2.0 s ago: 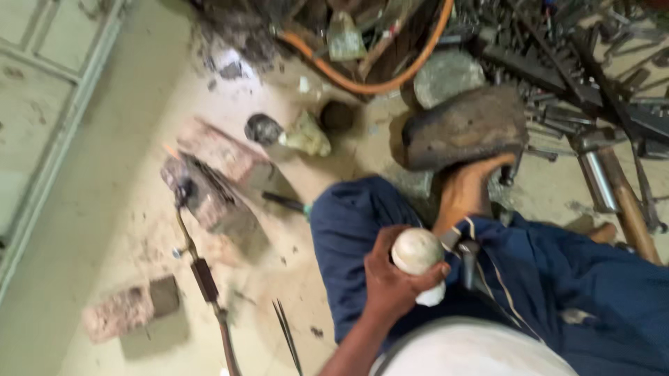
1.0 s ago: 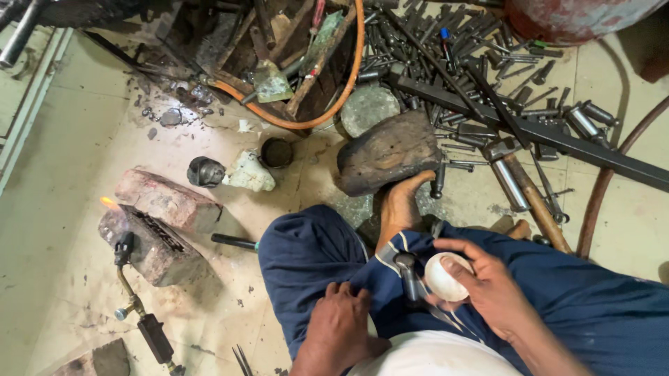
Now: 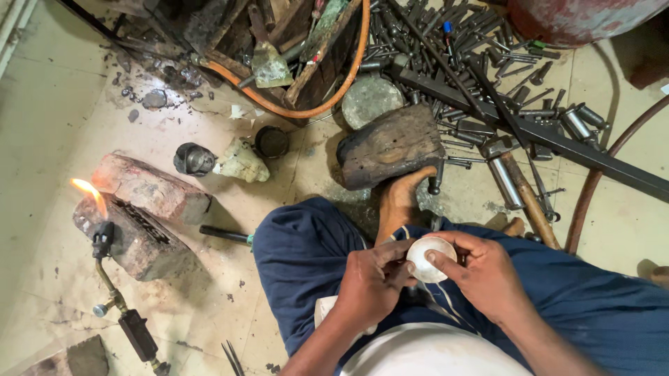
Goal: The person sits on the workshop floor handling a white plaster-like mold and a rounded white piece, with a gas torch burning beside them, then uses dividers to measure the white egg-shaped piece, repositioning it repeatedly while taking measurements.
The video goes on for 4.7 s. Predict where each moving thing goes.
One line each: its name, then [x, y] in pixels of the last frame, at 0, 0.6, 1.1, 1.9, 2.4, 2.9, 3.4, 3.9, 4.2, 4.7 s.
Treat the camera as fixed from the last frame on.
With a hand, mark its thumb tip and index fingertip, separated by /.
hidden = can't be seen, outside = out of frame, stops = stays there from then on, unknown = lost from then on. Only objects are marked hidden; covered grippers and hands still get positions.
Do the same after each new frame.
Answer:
small white metal bowl: [431, 259] [357, 180] [390, 149] [394, 153] [396, 153] [397, 153] [393, 152] [395, 154] stops
steel doming punch: hidden [407, 256] [414, 262] [417, 130] [405, 153] [408, 138] [401, 143] [436, 124] [410, 137] [415, 133]
left hand: [411, 267]/[415, 246] [339, 174]/[336, 167] [375, 149]/[371, 137] [378, 160]/[375, 152] [388, 157]/[381, 156] [387, 157]/[376, 154] [386, 160]/[373, 150] [411, 175]/[391, 133] [406, 173]/[391, 138] [410, 174]/[386, 141]
right hand: [430, 256]/[424, 241] [398, 276]/[411, 244] [409, 280]/[416, 257] [437, 136]/[434, 112] [405, 160]/[410, 137] [409, 150]/[415, 124] [407, 151]/[413, 123] [437, 132]/[452, 102] [413, 142]/[421, 115] [409, 144]/[418, 122]

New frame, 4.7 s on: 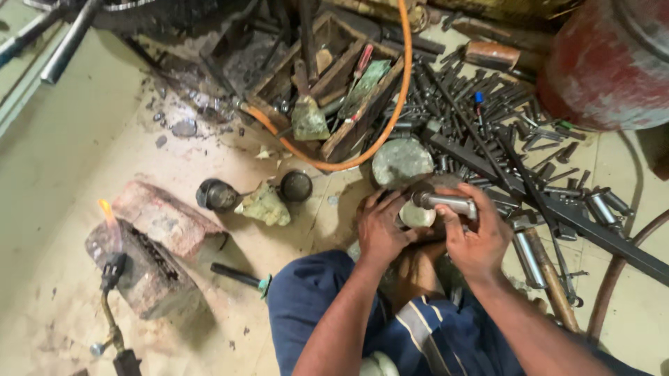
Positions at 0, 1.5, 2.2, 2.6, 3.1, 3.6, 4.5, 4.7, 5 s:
steel doming punch: [444, 203] [469, 208] [438, 200] [428, 211] [425, 210] [428, 209] [436, 205] stops
right hand: [433, 207]/[444, 188] [465, 208]/[481, 181] [431, 204]/[444, 183] [429, 212]/[436, 189] [428, 211]/[435, 189] [432, 208]/[444, 184] stops

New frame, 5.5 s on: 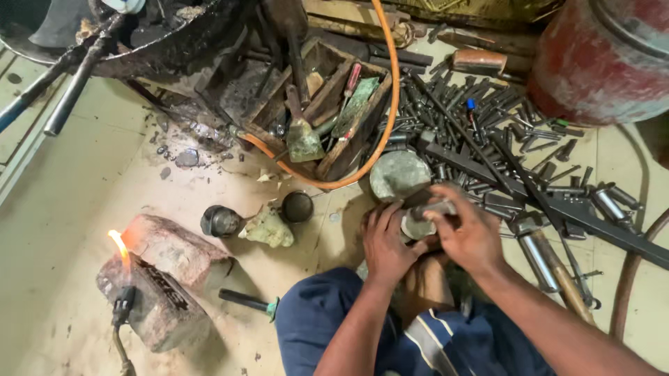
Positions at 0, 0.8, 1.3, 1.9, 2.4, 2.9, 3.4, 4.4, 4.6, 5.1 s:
steel doming punch: [434, 210] [444, 209] [440, 208] [432, 212] [467, 221] [470, 219] [467, 218] stops
left hand: [426, 243]/[405, 209] [427, 241]/[408, 209] [431, 240]/[413, 207] [433, 239]/[407, 203] [431, 234]/[408, 199] [410, 202]/[408, 201] [405, 209]/[394, 205] [401, 209]/[391, 207] stops
right hand: [432, 212]/[441, 188] [438, 213]/[452, 190] [438, 212]/[447, 183] [432, 213]/[439, 186] [464, 220]/[481, 190] [456, 225]/[472, 195] [458, 221]/[479, 193] [451, 225]/[465, 200] stops

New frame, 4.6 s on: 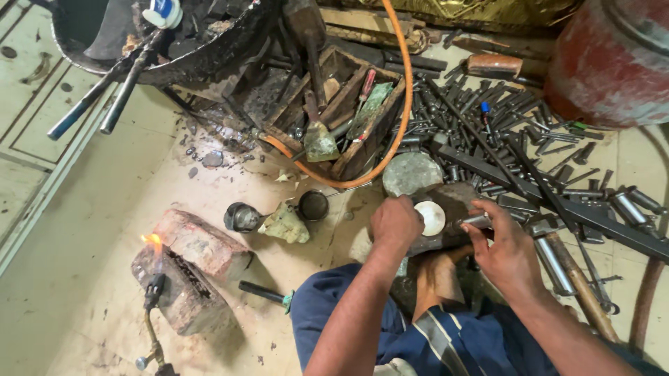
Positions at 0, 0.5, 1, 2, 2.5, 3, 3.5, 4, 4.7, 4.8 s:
steel doming punch: [477, 221] [475, 222] [481, 215] [451, 207] [442, 217] [440, 216] [434, 217] [433, 217] [441, 209] [440, 210]
left hand: [416, 215]/[407, 211] [415, 216]/[409, 213] [414, 217]/[406, 214] [418, 225]/[406, 224] [418, 226]/[404, 224] [406, 220]/[402, 214] [408, 223]/[398, 220] [409, 228]/[403, 230] [405, 221]/[401, 219] [406, 218]/[402, 218]
right hand: [465, 228]/[479, 202] [467, 228]/[481, 203] [468, 221]/[486, 194] [440, 216]/[449, 198] [436, 221]/[444, 198] [435, 220]/[445, 196] [435, 223]/[445, 202] [432, 219]/[439, 199] [435, 217]/[444, 195] [432, 216]/[441, 194]

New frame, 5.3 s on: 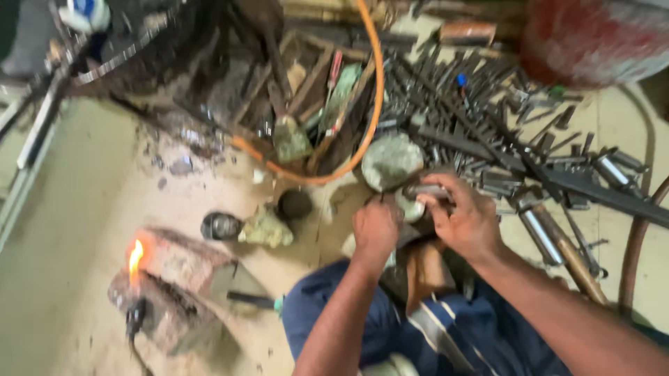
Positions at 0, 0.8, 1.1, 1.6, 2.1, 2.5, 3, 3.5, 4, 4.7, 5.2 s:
left hand: [394, 209]/[391, 205] [394, 205]/[390, 205] [399, 213]/[392, 207] [403, 216]/[392, 214] [401, 218]/[391, 216] [406, 223]/[393, 216] [392, 195]/[393, 190] [393, 206]/[388, 203] [397, 212]/[391, 207] [399, 190]/[397, 187] [395, 200]/[391, 196]

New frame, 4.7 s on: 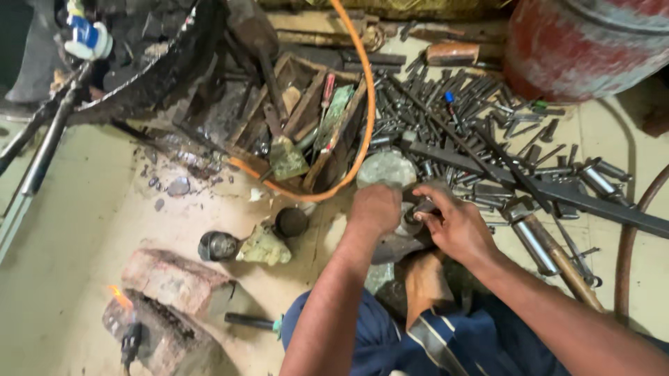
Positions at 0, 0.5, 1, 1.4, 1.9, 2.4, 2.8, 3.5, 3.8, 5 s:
left hand: [395, 205]/[392, 202] [391, 215]/[386, 211] [400, 227]/[382, 219] [395, 225]/[386, 222] [394, 217]/[385, 212] [389, 218]/[384, 219] [397, 228]/[388, 227] [394, 222]/[386, 214] [389, 214]/[388, 209] [392, 208]/[388, 203]
right hand: [421, 215]/[421, 188] [416, 213]/[419, 195] [416, 212]/[420, 192] [413, 213]/[414, 196] [420, 224]/[404, 204] [417, 207]/[423, 187] [417, 215]/[414, 197] [416, 219]/[410, 199] [420, 215]/[421, 194] [416, 219]/[411, 198]

